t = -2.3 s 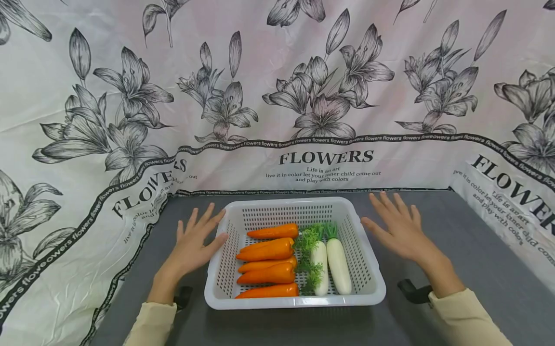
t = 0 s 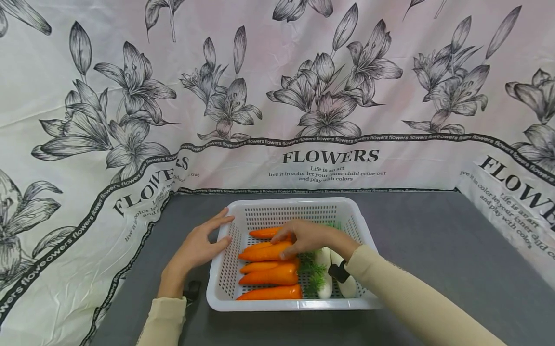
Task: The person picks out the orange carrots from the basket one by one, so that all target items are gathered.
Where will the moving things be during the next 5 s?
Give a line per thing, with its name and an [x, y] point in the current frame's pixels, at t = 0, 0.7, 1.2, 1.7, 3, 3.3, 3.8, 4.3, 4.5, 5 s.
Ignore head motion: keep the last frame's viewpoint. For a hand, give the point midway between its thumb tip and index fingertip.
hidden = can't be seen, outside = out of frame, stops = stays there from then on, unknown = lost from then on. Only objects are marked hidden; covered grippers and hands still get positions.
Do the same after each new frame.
orange carrot with green leaves: [271, 252] [272, 251] [295, 223] [351, 199] [388, 223] stops
right hand: [281, 250] [282, 248] [308, 222] [361, 201] [392, 226] [391, 226] [392, 225] [395, 223] [395, 219] [383, 197]

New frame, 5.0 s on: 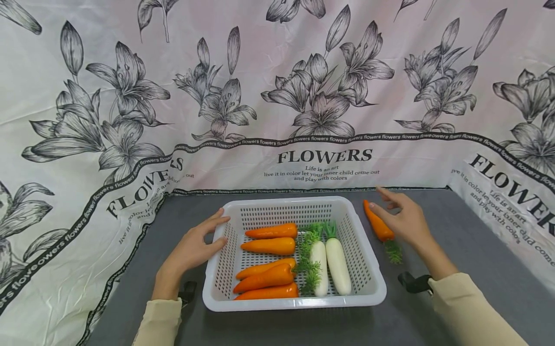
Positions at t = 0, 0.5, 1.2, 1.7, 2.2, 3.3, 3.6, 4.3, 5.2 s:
orange carrot with green leaves: [267, 278] [267, 278] [267, 278] [267, 278] [267, 278] [277, 242] [299, 218] [364, 195] [399, 218]
right hand: [377, 196] [330, 205] [285, 249] [275, 267] [275, 272] [294, 240] [315, 220] [374, 200] [405, 221]

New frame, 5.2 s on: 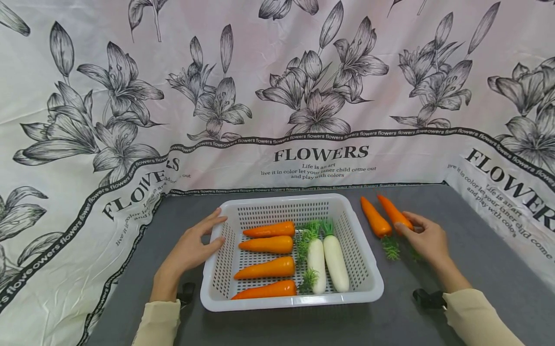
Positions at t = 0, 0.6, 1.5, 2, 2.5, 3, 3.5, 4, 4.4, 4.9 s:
right hand: [402, 217] [398, 218] [401, 209] [376, 193] [339, 198] [300, 222] [285, 249] [285, 275] [285, 282] [284, 285]

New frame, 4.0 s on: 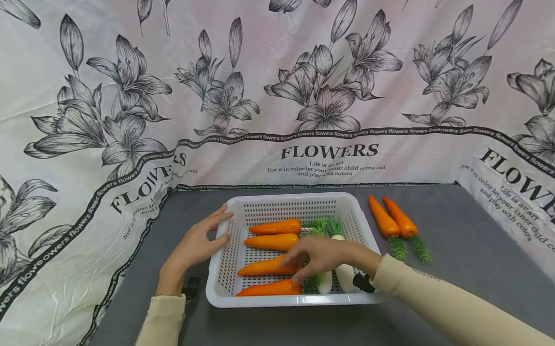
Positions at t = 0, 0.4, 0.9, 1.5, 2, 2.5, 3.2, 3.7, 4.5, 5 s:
orange carrot with green leaves: [273, 289] [273, 289] [275, 289] [277, 288] [278, 265] [296, 225] [354, 203] [394, 204] [423, 215] [421, 219]
right hand: [291, 273] [291, 281] [290, 284] [291, 282] [294, 261] [311, 225] [366, 206] [404, 207] [428, 218] [425, 220]

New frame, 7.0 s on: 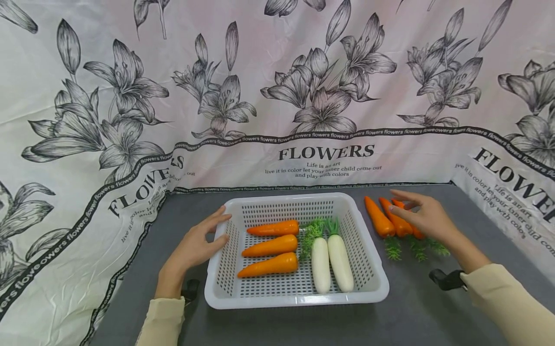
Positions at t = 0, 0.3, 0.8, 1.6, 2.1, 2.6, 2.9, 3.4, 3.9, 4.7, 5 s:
light orange carrot with green leaves: [271, 265] [271, 265] [271, 265] [271, 265] [271, 265] [271, 266] [271, 267] [272, 269] [273, 270] [272, 254] [276, 246]
right hand: [393, 199] [373, 197] [339, 200] [294, 230] [288, 254] [286, 260] [286, 263] [288, 264] [288, 265] [287, 250] [292, 243]

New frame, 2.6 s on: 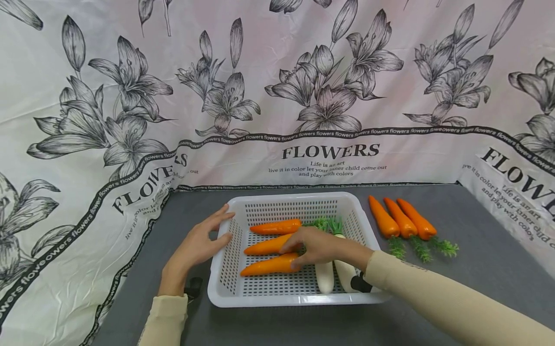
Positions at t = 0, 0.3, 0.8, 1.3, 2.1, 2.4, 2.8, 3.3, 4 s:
light orange carrot with green leaves: [274, 265] [275, 266] [275, 268] [276, 270] [276, 253] [279, 245] [295, 225] [333, 204] [395, 200]
right hand: [289, 260] [289, 262] [291, 264] [291, 265] [291, 249] [296, 242] [313, 223] [350, 206] [409, 206]

